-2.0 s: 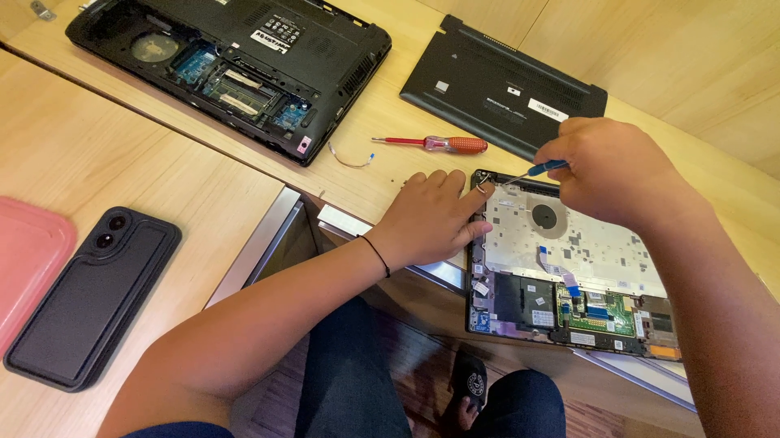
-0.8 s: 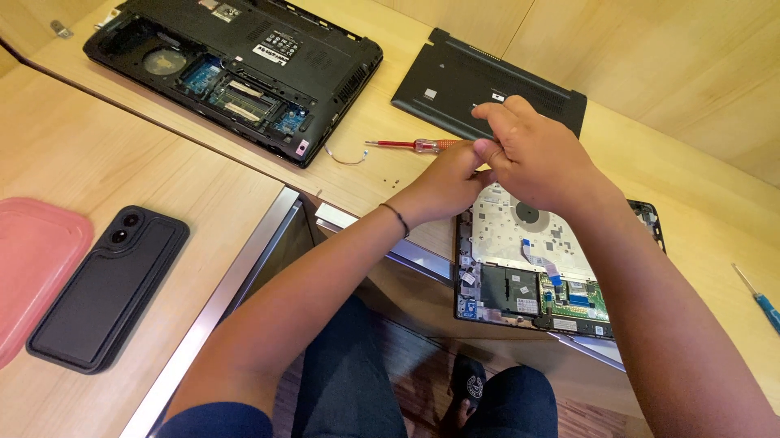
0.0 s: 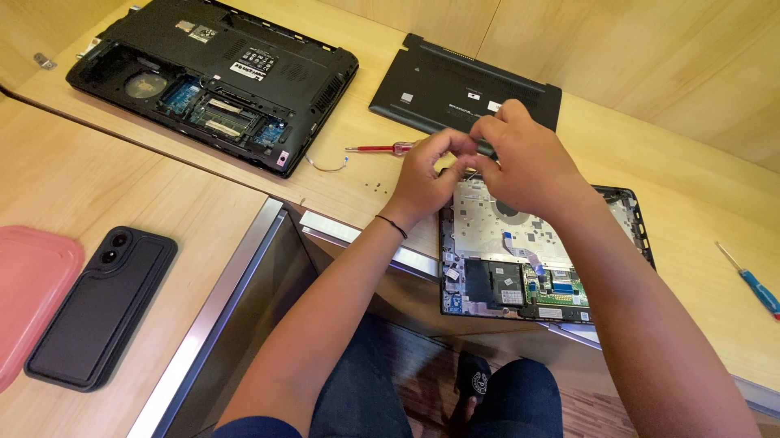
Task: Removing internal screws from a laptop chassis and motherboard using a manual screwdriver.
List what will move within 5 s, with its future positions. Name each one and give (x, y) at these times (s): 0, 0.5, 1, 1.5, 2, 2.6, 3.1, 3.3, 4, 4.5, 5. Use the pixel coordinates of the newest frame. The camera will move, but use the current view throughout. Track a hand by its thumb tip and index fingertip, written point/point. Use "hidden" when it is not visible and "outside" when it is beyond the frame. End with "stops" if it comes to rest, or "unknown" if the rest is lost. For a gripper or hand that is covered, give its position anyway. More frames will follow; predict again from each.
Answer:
blue precision screwdriver with red cap: (484, 148) (705, 211) (692, 220) (687, 216) (685, 220) (699, 228) (727, 254) (726, 252) (726, 256) (703, 262) (699, 261)
left hand: (465, 153)/(476, 151) (471, 173)/(479, 181) (502, 221)/(519, 227) (530, 268)/(539, 270) (537, 272)/(538, 248) (548, 269)/(548, 256) (545, 269)/(555, 259) (540, 271)/(549, 261) (530, 325)/(540, 303) stops
right hand: (479, 166)/(478, 138) (699, 227)/(697, 215) (702, 236)/(697, 215) (693, 237)/(683, 224) (692, 240)/(681, 228) (696, 235)/(700, 222) (769, 244)/outside (760, 245)/(770, 224) (761, 252)/(773, 229) (705, 247)/(719, 260) (722, 256)/(712, 265)

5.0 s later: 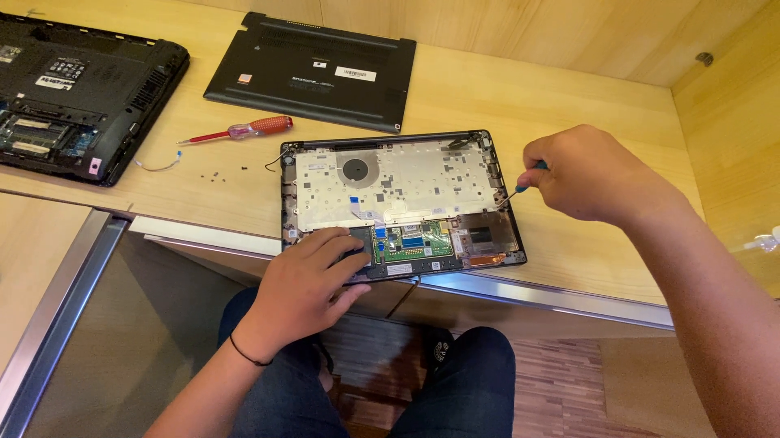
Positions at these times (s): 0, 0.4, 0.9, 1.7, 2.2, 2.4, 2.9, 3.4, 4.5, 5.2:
blue precision screwdriver with red cap: (523, 186) (507, 189) (506, 192) (524, 189) (527, 192) (536, 181) (591, 192) (589, 200) (562, 196) (547, 182)
left hand: (365, 288)/(366, 262) (359, 286)/(366, 261) (355, 281)/(362, 259) (479, 199)/(495, 181) (500, 206)/(515, 201) (489, 204)/(504, 205) (492, 206)/(494, 212) (438, 188)/(434, 194) (463, 230)/(471, 224) (477, 202)/(482, 187)
right hand: (539, 176)/(535, 188) (496, 170)/(507, 181) (503, 165)/(511, 176) (525, 169)/(527, 162) (545, 186)/(522, 163) (536, 186)/(528, 160) (610, 184)/(619, 184) (613, 195)/(613, 198) (572, 192)/(569, 188) (556, 179)/(552, 178)

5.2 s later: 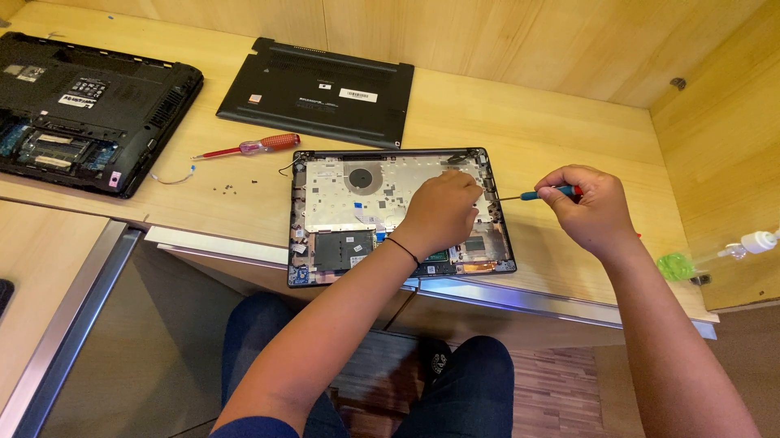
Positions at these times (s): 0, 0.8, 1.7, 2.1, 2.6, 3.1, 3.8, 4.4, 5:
blue precision screwdriver with red cap: (535, 195) (525, 187) (518, 170) hidden hidden hidden hidden (574, 204) (585, 201)
left hand: (472, 213)/(476, 200) (472, 212)/(472, 204) (517, 185)/(513, 183) (506, 178)/(510, 184) (507, 179)/(510, 183) (510, 187)/(506, 180) (512, 177)/(493, 167) (487, 199)/(488, 205) (477, 171)/(477, 177)
right hand: (543, 192)/(539, 191) (535, 185)/(526, 190) (515, 188)/(520, 162) (500, 155)/(515, 149) (502, 155)/(517, 148) (493, 156)/(507, 146) (509, 160)/(520, 152) (603, 187)/(605, 192) (610, 191)/(611, 197)

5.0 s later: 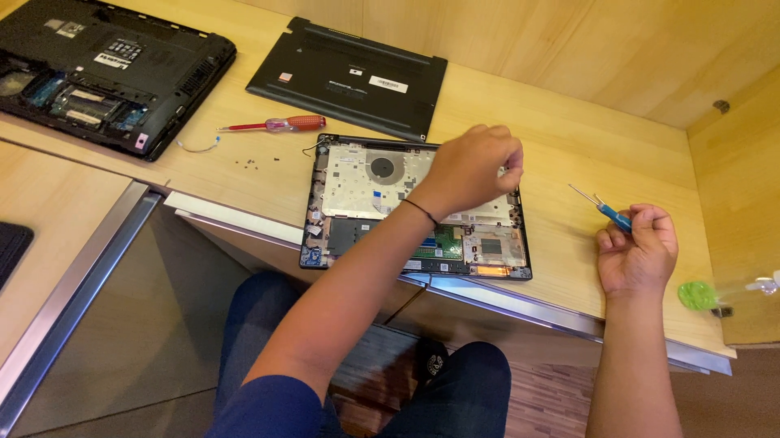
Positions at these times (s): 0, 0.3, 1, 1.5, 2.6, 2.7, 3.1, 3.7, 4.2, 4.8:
blue precision screwdriver with red cap: (611, 213) (591, 215) (565, 177) (572, 168) (552, 170) (546, 164) (541, 158) stops
tiny screw: (507, 169) (290, 149) (227, 149) (229, 144) hidden hidden hidden hidden hidden hidden
left hand: (503, 169)/(504, 175) (293, 151)/(289, 156) (223, 148)/(225, 147) (228, 144)/(222, 151) (511, 156)/(516, 155) (507, 163)/(515, 162) (529, 164)/(536, 163) (543, 165)/(543, 160) (541, 165)/(543, 159) (541, 175)/(531, 160)
right hand: (639, 205)/(639, 212) (616, 217)/(630, 209) (575, 170)/(600, 157) (593, 148)/(612, 145) (555, 163)/(575, 143) (543, 155)/(558, 136) (551, 135)/(546, 125) (564, 137)/(550, 119) (565, 144)/(551, 121) (557, 139)/(550, 113)

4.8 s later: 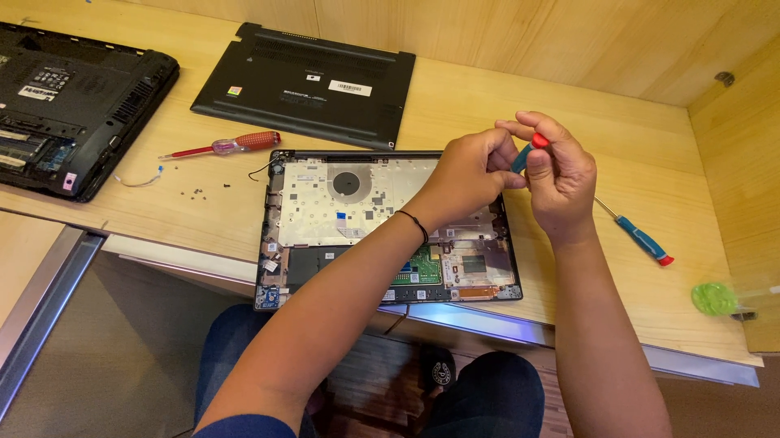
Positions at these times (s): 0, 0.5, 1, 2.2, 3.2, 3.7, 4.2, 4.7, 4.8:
blue precision screwdriver with red cap: (522, 159) (548, 151) (533, 155) (561, 143) (523, 149) (521, 148) (513, 145) (520, 140) (525, 136)
tiny screw: hidden hidden hidden (497, 171) (199, 162) (170, 179) hidden hidden hidden
left hand: (522, 183)/(509, 167) (510, 163)/(512, 157) (489, 173)/(498, 175) (496, 177)/(504, 161) (198, 165)/(202, 162) (162, 185)/(171, 175) (313, 123)/(318, 120) (515, 147)/(529, 137) (517, 150)/(528, 141)
right hand: (534, 144)/(525, 113) (566, 129)/(583, 97) (545, 131)/(558, 103) (592, 116)/(609, 97) (535, 131)/(551, 105) (524, 138)/(544, 110) (528, 132)/(542, 93) (543, 134)/(548, 95) (537, 133)/(543, 95)

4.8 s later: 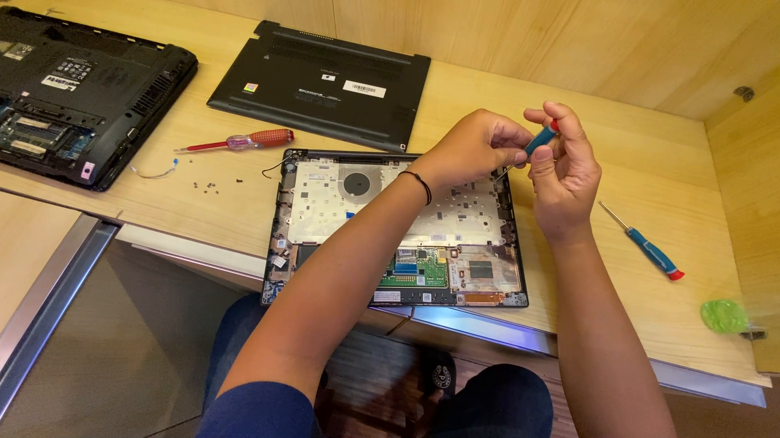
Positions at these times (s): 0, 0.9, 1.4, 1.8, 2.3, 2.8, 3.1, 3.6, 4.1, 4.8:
blue precision screwdriver with red cap: (534, 145) (531, 141) (532, 157) (523, 159) (510, 145) (536, 147) (517, 146) (511, 145) (505, 145) (499, 140)
left hand: (525, 158)/(537, 150) (520, 165)/(522, 155) (482, 181)/(491, 168) (471, 170)/(493, 166) (483, 173)/(491, 165) (475, 148)/(493, 142) (473, 147)/(491, 145) (473, 148)/(490, 145) (473, 146)/(490, 144) (484, 150)/(491, 154)
right hand: (546, 143)/(553, 105) (536, 138)/(541, 113) (548, 128)/(553, 124) (518, 132)/(551, 154) (505, 148)/(507, 154) (540, 136)/(539, 142) (523, 137)/(519, 142) (517, 136)/(514, 142) (510, 135)/(508, 140) (478, 120)/(492, 128)

